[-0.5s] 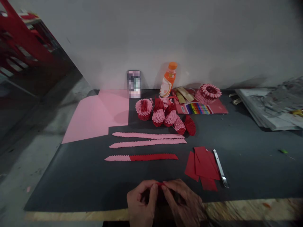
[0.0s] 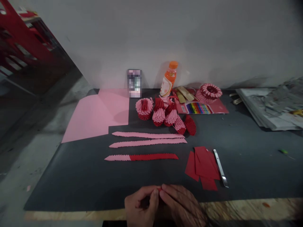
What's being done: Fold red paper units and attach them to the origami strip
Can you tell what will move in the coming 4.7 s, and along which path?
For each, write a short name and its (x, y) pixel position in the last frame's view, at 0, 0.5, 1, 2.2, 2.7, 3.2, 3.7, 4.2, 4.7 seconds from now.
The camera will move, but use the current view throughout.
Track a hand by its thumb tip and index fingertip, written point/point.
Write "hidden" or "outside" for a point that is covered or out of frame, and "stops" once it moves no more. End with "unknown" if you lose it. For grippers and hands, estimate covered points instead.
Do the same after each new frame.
small folded red paper unit: (160, 189) (157, 188) (158, 183) (160, 186) (165, 191) (163, 186) (162, 189) hidden hidden
left hand: (157, 187)/(161, 190) (153, 183)/(158, 191) (154, 182)/(160, 185) (164, 200)/(161, 185) (164, 188)/(166, 189) (162, 189)/(165, 190) (158, 189)/(159, 197) unknown
right hand: (171, 207)/(163, 194) (167, 200)/(157, 196) (165, 186)/(158, 186) (174, 202)/(164, 189) (175, 191)/(167, 194) (168, 186)/(166, 186) (169, 186)/(162, 188) (190, 182)/(188, 184) (191, 180)/(191, 179)

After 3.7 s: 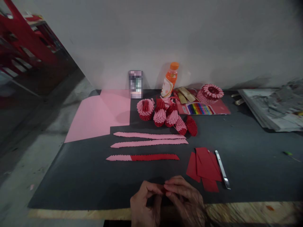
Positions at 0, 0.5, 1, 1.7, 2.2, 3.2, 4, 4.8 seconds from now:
pink and red origami strip: (143, 158) (143, 158) (143, 158) (126, 179) stops
right hand: (170, 186)/(163, 188) (192, 183)/(189, 185) (193, 181)/(192, 180) (180, 181)/(175, 178) (180, 183)/(172, 184) (181, 181)/(170, 182) (179, 183)/(167, 179) (180, 186)/(169, 184)

